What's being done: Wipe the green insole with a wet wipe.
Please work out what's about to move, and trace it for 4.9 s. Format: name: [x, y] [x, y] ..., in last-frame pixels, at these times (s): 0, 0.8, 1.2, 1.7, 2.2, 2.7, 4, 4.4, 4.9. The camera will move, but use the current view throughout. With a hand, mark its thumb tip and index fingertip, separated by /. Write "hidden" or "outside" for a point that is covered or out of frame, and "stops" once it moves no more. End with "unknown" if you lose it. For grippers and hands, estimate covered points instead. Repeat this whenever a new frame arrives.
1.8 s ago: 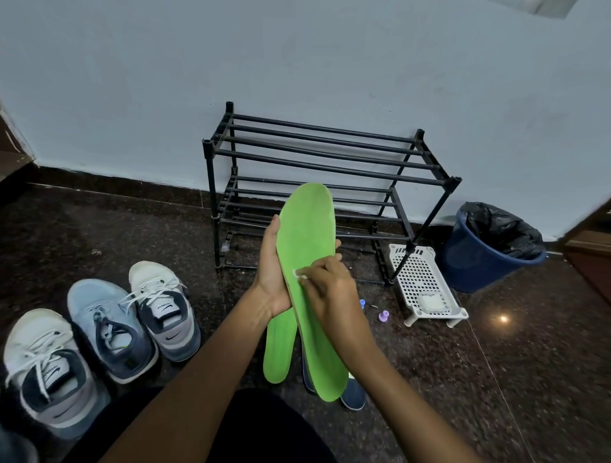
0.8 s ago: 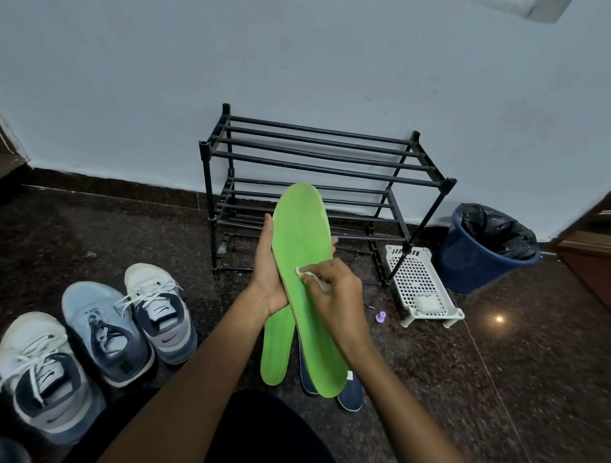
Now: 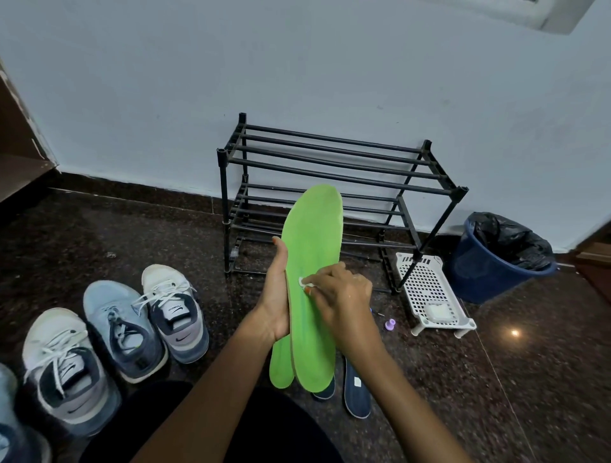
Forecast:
green insole: [309, 274] [312, 281] [313, 279] [313, 277] [313, 278] [313, 275] [312, 257] [306, 275] [307, 274]
white wet wipe: [305, 283] [311, 262] [314, 257] [314, 255] [315, 253] [316, 258] [302, 271] [308, 264] [313, 272]
right hand: [307, 287]/[299, 283] [311, 270]/[306, 266] [315, 259]/[309, 258] [314, 254]/[310, 250] [316, 254]/[312, 249] [317, 258]/[311, 253] [302, 268]/[295, 261] [312, 264]/[305, 258] [315, 273]/[310, 268]

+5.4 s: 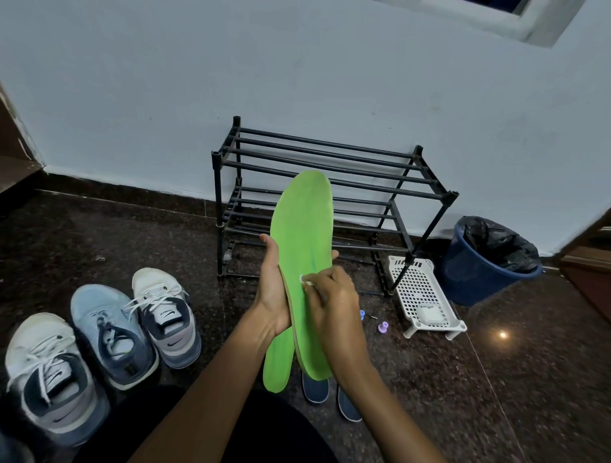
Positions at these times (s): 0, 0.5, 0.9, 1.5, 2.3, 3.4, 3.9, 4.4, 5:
green insole: [303, 270] [305, 270] [307, 277] [303, 276] [300, 270] [298, 269] [294, 269] stops
white wet wipe: [305, 281] [303, 280] [312, 271] [307, 268] [294, 301] [295, 308] [290, 316] [286, 317] [289, 324]
left hand: [266, 234]/[325, 249] [267, 235]/[326, 250] [273, 236]/[328, 252] [270, 235]/[325, 250] [256, 232]/[320, 243] [253, 231]/[321, 240] stops
right hand: [306, 282]/[302, 277] [305, 282]/[300, 277] [316, 272]/[310, 267] [312, 269]/[304, 263] [295, 302]/[288, 297] [295, 308]/[290, 305] [290, 317]/[284, 314] [286, 315]/[281, 312] [290, 324]/[284, 321]

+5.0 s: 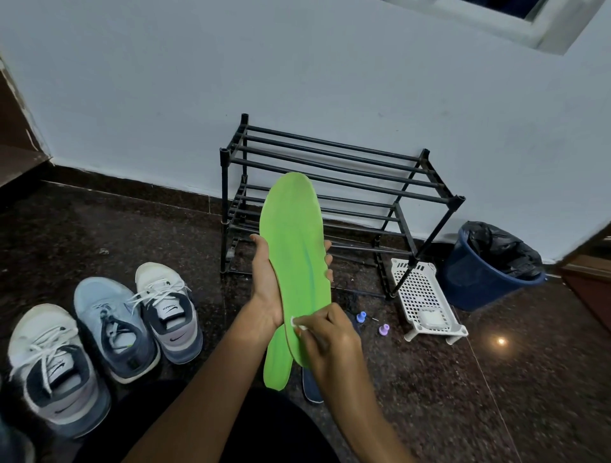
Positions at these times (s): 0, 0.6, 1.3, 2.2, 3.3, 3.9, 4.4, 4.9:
white wet wipe: [296, 324] [293, 330] [293, 309] [302, 295] [308, 306] [311, 286] [312, 271] [304, 267]
left hand: [257, 230]/[329, 240] [255, 232]/[326, 240] [258, 230]/[328, 240] [257, 231]/[324, 238] [256, 230]/[327, 239] [261, 232]/[326, 240] [271, 233]/[330, 245] [276, 231]/[333, 246]
right hand: [297, 323]/[290, 320] [291, 329]/[283, 324] [293, 309]/[285, 305] [305, 294]/[299, 290] [310, 306]/[302, 302] [313, 287]/[308, 282] [313, 271]/[308, 267] [307, 265]/[299, 259]

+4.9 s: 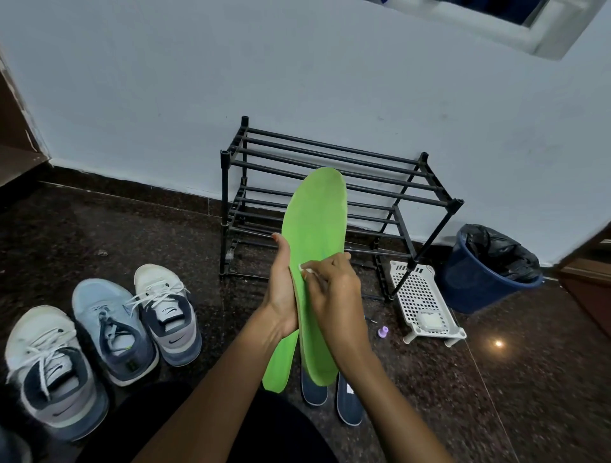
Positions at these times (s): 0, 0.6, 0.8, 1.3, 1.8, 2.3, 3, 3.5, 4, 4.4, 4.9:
green insole: [303, 278] [307, 274] [318, 278] [318, 276] [318, 277] [317, 277] [320, 279] [317, 276] [316, 275] [313, 271] [311, 271]
white wet wipe: [305, 269] [311, 256] [335, 237] [334, 246] [331, 250] [328, 254] [340, 246] [339, 248] [336, 255] [323, 266] [319, 269]
right hand: [307, 267]/[300, 262] [313, 254]/[307, 248] [338, 237]/[335, 230] [338, 247]/[334, 242] [336, 250]/[332, 244] [330, 253]/[327, 247] [344, 245]/[341, 240] [343, 249]/[339, 245] [341, 255]/[338, 253] [326, 268]/[324, 264] [323, 271]/[322, 265]

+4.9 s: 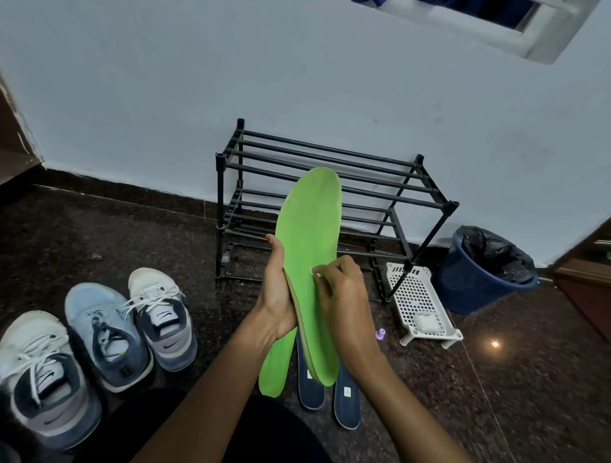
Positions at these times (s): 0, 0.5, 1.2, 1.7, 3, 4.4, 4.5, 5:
white wet wipe: [315, 272] [316, 278] [329, 268] [332, 263] [328, 277] [321, 272] [316, 279] [315, 286]
right hand: [319, 274]/[317, 269] [317, 279]/[315, 274] [334, 273]/[331, 270] [336, 264]/[332, 258] [319, 279]/[326, 262] [324, 273]/[322, 269] [318, 281]/[315, 277] [315, 288]/[313, 284]

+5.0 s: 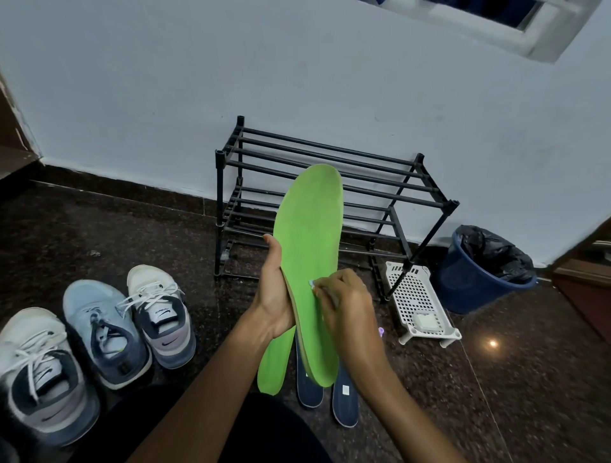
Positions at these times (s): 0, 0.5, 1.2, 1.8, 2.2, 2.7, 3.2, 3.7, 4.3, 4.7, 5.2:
green insole: [309, 273] [309, 271] [310, 272] [309, 256] [308, 260] [302, 251] stops
white wet wipe: [314, 284] [315, 285] [324, 276] [315, 275] [323, 263] [316, 268] [318, 268] [324, 266] [321, 264] [326, 268] [333, 267]
left hand: [267, 234]/[324, 245] [265, 233]/[321, 244] [268, 233]/[326, 244] [322, 257]/[327, 254] [286, 236]/[326, 253] [306, 259]/[316, 256] [310, 259]/[309, 257] [308, 259]/[309, 256] [305, 260]/[308, 255] [307, 260]/[309, 255] [308, 259]/[316, 254]
right hand: [315, 286]/[312, 282] [317, 287]/[314, 283] [326, 277]/[324, 273] [322, 276]/[317, 267] [328, 263]/[327, 255] [320, 272]/[319, 267] [321, 271]/[318, 266] [328, 269]/[324, 265] [327, 266]/[324, 261] [331, 270]/[326, 266] [336, 270]/[332, 267]

